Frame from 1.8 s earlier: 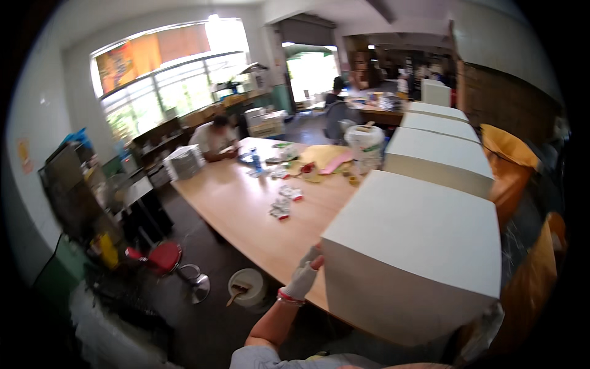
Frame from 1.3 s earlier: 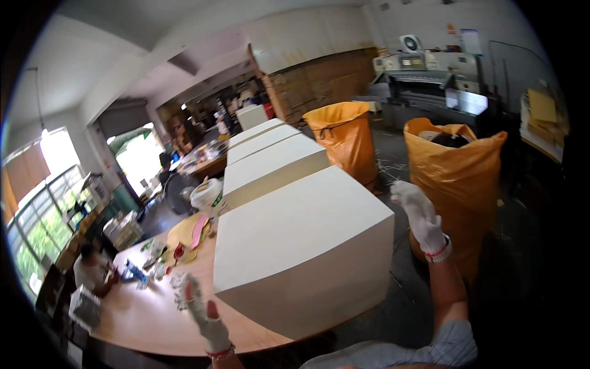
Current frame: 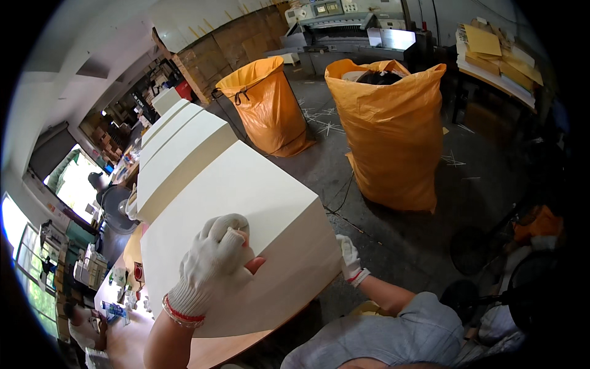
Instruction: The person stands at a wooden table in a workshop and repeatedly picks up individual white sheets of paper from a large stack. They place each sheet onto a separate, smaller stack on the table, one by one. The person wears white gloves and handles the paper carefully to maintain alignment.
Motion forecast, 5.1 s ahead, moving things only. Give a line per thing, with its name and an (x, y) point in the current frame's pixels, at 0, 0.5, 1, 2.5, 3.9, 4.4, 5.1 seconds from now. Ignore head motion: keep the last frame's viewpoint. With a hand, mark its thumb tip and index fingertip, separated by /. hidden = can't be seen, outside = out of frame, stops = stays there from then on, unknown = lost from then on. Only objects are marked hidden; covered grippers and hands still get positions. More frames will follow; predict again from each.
batch of white paper sheets: (226, 205) (226, 205) (226, 205) (208, 204) (197, 208) stops
left hand: (259, 262)/(242, 243) (239, 252)/(232, 236) unknown
right hand: (345, 238)/(335, 235) (323, 241)/(318, 241) (346, 250)/(339, 247) (227, 184)/(265, 176) (265, 157)/(268, 164) stops

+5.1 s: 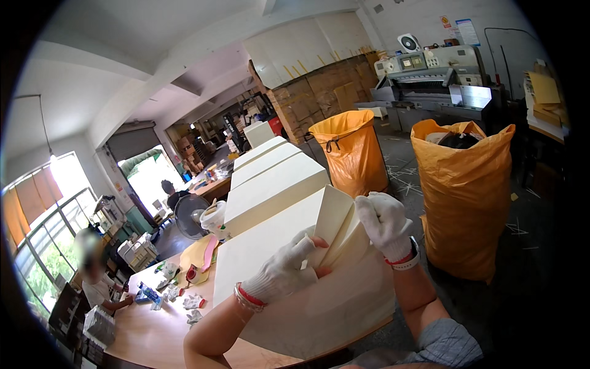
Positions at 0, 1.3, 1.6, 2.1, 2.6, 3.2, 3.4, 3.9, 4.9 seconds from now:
right hand: (360, 204)/(359, 206) (361, 202)/(366, 212) (360, 202)/(366, 213) (359, 202)/(370, 218) stops

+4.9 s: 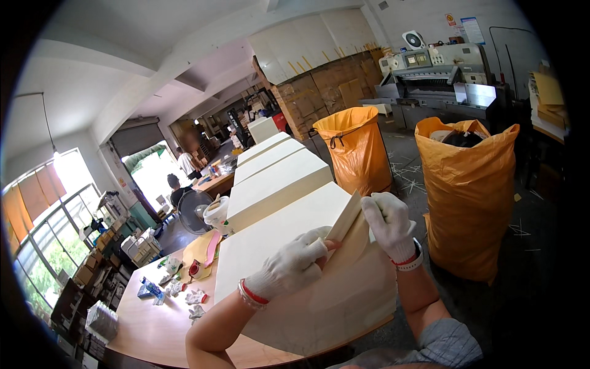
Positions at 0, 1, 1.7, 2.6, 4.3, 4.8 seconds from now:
batch of white paper sheets: (283, 231) (283, 230) (281, 231) (284, 233) (177, 325) (244, 335)
left hand: (326, 270)/(337, 246) (324, 268)/(331, 245) (317, 267)/(332, 246) (323, 267)/(323, 242) (227, 317)/(215, 305) (274, 317)/(270, 314)
right hand: (365, 200)/(372, 215) (367, 199)/(371, 215) (366, 201)/(372, 217) (344, 258)/(336, 246) (240, 324)/(228, 312) (247, 324)/(237, 313)

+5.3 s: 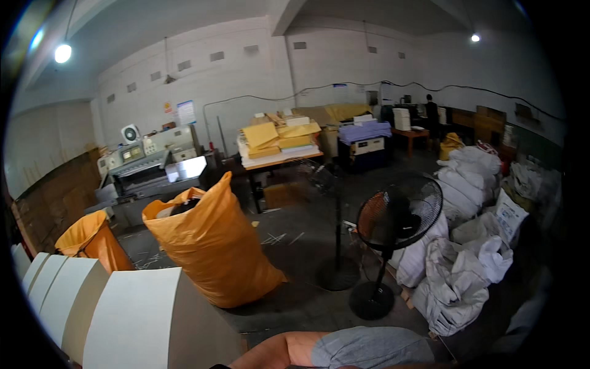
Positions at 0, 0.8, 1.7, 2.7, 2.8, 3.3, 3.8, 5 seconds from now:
batch of white paper sheets: (134, 318) (134, 318) (115, 330) stops
right hand: outside (176, 327)/(166, 324) (143, 277)/(154, 275) (152, 267)/(149, 266) (151, 265)/(150, 267) (150, 262)/(159, 270) stops

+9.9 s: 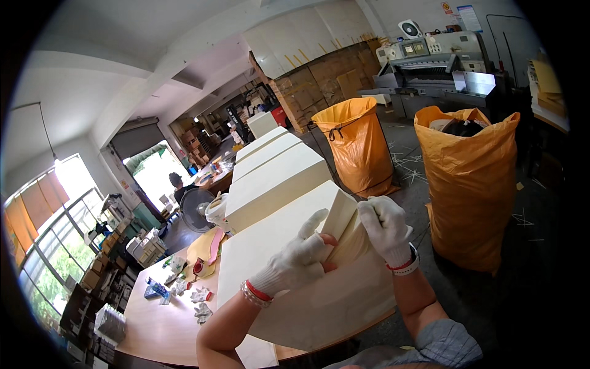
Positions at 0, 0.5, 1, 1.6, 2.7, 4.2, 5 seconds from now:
batch of white paper sheets: (282, 231) (283, 231) (283, 231) (281, 231) (159, 263) (255, 335) (245, 337)
left hand: (327, 266)/(332, 246) (326, 268)/(334, 247) (322, 266)/(332, 251) (327, 266)/(333, 242) (128, 273)/(119, 268) outside (217, 355)/(210, 352)
right hand: (360, 204)/(366, 218) (359, 205)/(366, 218) (359, 206)/(366, 218) (354, 240)/(352, 236) (239, 335)/(227, 321) (287, 368)/(281, 347) (290, 364)/(288, 357)

